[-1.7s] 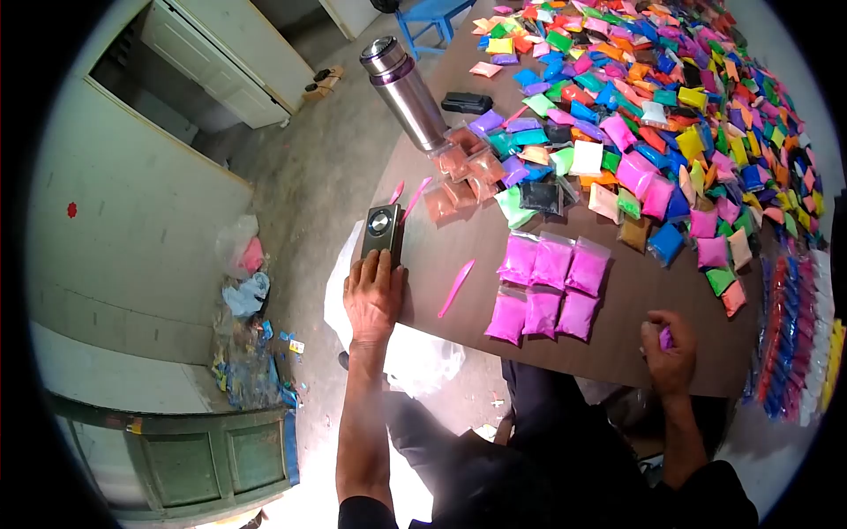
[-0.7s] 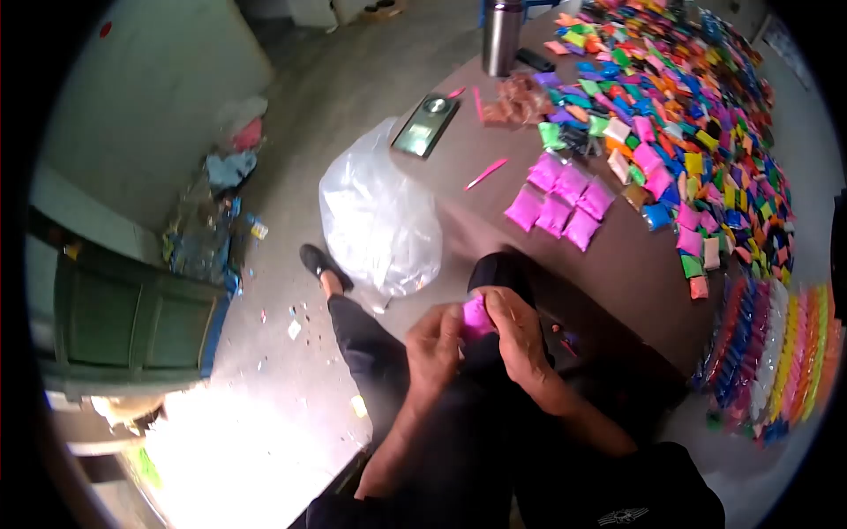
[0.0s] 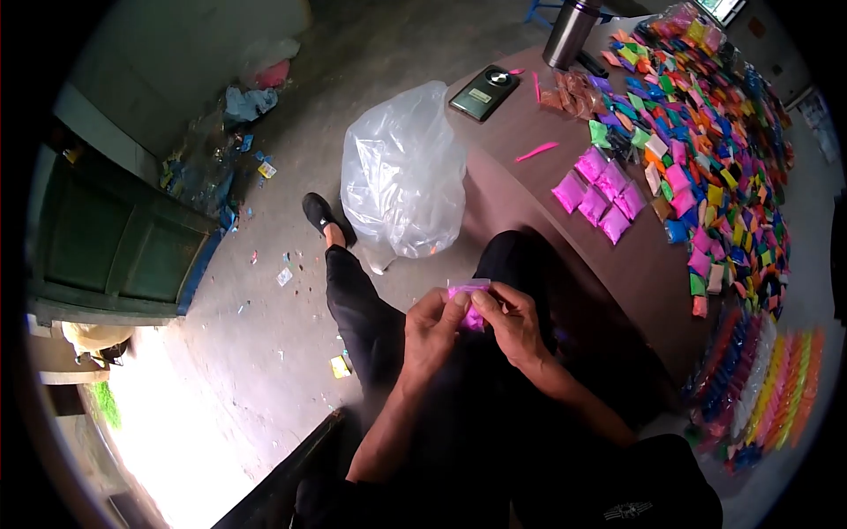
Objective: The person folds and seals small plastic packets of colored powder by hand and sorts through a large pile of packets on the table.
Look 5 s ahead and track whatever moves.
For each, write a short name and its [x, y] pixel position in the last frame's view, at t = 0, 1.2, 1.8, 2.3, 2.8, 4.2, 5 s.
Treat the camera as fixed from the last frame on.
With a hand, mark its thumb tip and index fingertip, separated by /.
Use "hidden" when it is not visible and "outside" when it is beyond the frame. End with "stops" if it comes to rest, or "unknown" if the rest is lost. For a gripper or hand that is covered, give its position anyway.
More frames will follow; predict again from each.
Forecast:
pink powder packet: [471, 305] [468, 289] [465, 300] [488, 309] [512, 301] [510, 307] [502, 304]
left hand: [464, 297]/[469, 308] [463, 294]/[463, 302] [450, 292]/[453, 299] [476, 295]/[477, 297] [507, 285]/[494, 302] [512, 302]/[506, 306] [492, 295]/[489, 300]
right hand: [476, 299]/[472, 303] [475, 286]/[470, 279] [472, 298]/[467, 295] [509, 295]/[501, 295] [524, 294]/[507, 297] [511, 321]/[508, 312] [504, 315]/[501, 307]

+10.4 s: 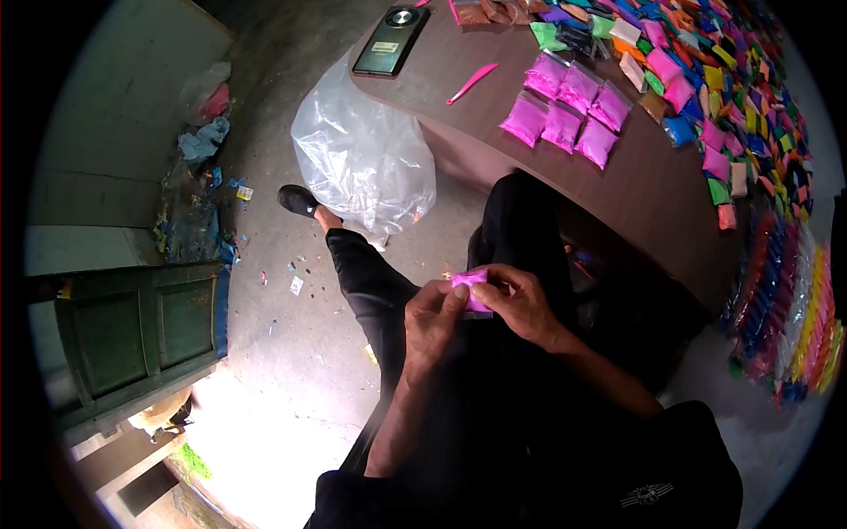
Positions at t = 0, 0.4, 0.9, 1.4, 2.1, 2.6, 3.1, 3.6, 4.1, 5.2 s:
pink powder packet: [470, 287] [475, 296] [472, 295] [463, 291] [410, 304] [403, 315] [384, 310] [396, 308] [415, 304] [467, 281]
left hand: [464, 289]/[467, 288] [459, 286]/[461, 288] [470, 294]/[471, 290] [463, 299]/[467, 295] [410, 321]/[416, 315] [403, 329]/[411, 329] [379, 313]/[386, 316] [389, 309]/[396, 309] [404, 301]/[411, 299] [470, 291]/[475, 293]
right hand: [477, 289]/[471, 276] [475, 292]/[471, 288] [480, 286]/[474, 280] [474, 287]/[470, 278] [420, 308]/[419, 301] [408, 316]/[408, 312] [390, 303]/[393, 301] [398, 301]/[400, 298] [412, 289]/[416, 289] [477, 269]/[471, 266]

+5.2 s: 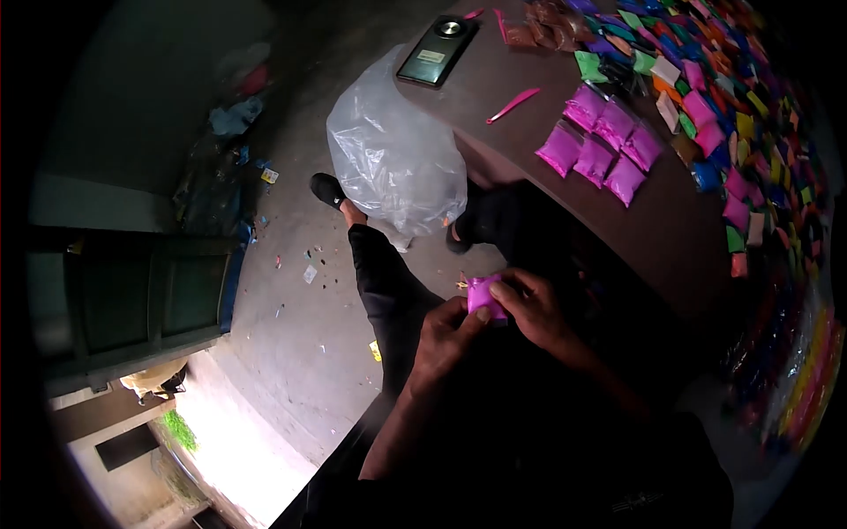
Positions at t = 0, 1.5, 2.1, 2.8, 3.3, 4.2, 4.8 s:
pink powder packet: [484, 298] [474, 307] [478, 299] [482, 292] [483, 299] [517, 255] [552, 171]
left hand: [487, 308]/[490, 310] [477, 312]/[474, 304] [481, 309]/[481, 307] [479, 311]/[476, 304] [485, 309]/[482, 301] [510, 248]/[512, 248] [546, 161]/[541, 164]
right hand: [495, 287]/[490, 284] [486, 304]/[487, 303] [490, 298]/[491, 301] [488, 304]/[488, 295] [495, 298]/[492, 291] [531, 253]/[527, 246] [586, 234]/[579, 220]

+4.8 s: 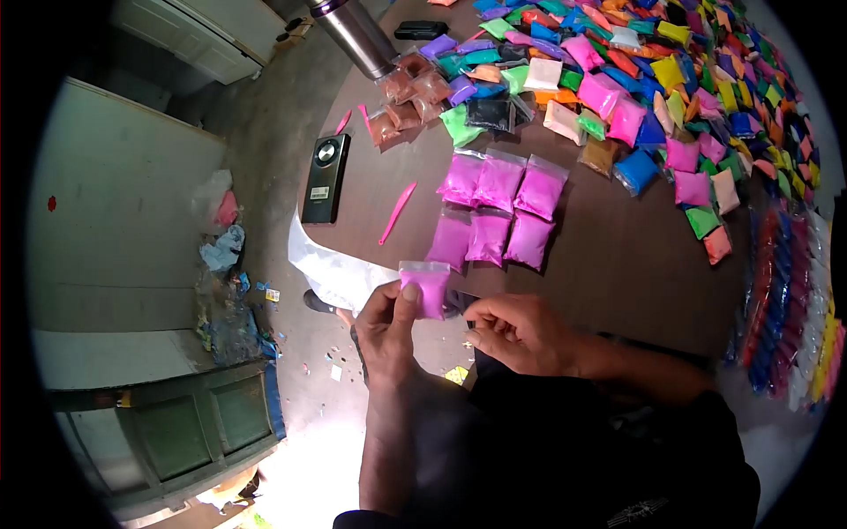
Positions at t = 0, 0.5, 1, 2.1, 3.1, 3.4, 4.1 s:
pink powder packet: [425, 290] [440, 260] [444, 230] [465, 205] [521, 13] [529, 11] [567, 39]
left hand: [411, 288]/[417, 284] [428, 255]/[431, 256] [434, 222]/[433, 225] [467, 180]/[458, 180] [517, 19]/[512, 16] [506, 5]/[516, 18] [550, 23]/[549, 40]
right hand: [475, 337]/[474, 317] [475, 323]/[471, 316] [481, 323]/[491, 319] [477, 328]/[472, 320] [498, 325]/[504, 317] [478, 325]/[487, 320] [471, 321]/[472, 314]

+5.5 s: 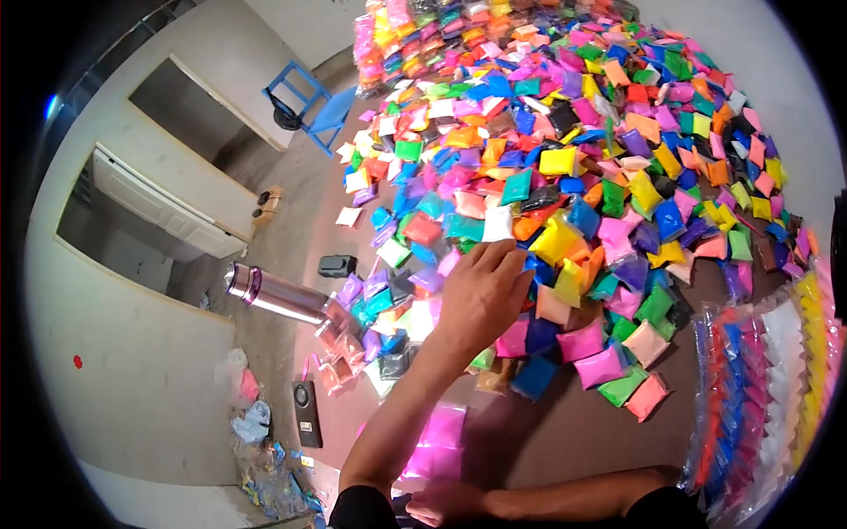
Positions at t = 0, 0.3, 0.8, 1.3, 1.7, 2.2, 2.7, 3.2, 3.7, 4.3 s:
yellow powder packet: [556, 239] [567, 234] [481, 194] [424, 194] [424, 194] [424, 194] hidden hidden hidden hidden
teal powder packet: [516, 188] [516, 188] [450, 161] [444, 161] [444, 161] [444, 161] hidden hidden hidden hidden
blue powder packet: [584, 218] [584, 218] [584, 218] [584, 218] [584, 218] [542, 202] [499, 187] [464, 187] [479, 190] [502, 195]
pink powder packet: hidden hidden [616, 229] [616, 229] [616, 229] [616, 229] [616, 229] [616, 229] [616, 229] [584, 223]
left hand: [528, 273]/[522, 255] [560, 249]/[562, 226] [473, 200]/[466, 184] [416, 225]/[409, 224] [427, 239]/[417, 240] [607, 242]/[610, 217] [502, 187]/[489, 168] [467, 185]/[453, 171] [551, 204]/[539, 188] [568, 216]/[570, 212]
right hand: [418, 517]/[421, 512] [416, 512]/[412, 506] [416, 511]/[399, 501] [415, 511]/[399, 501] [417, 510]/[403, 501] [417, 506]/[404, 498] [416, 504]/[405, 497] [414, 507]/[404, 501] stops

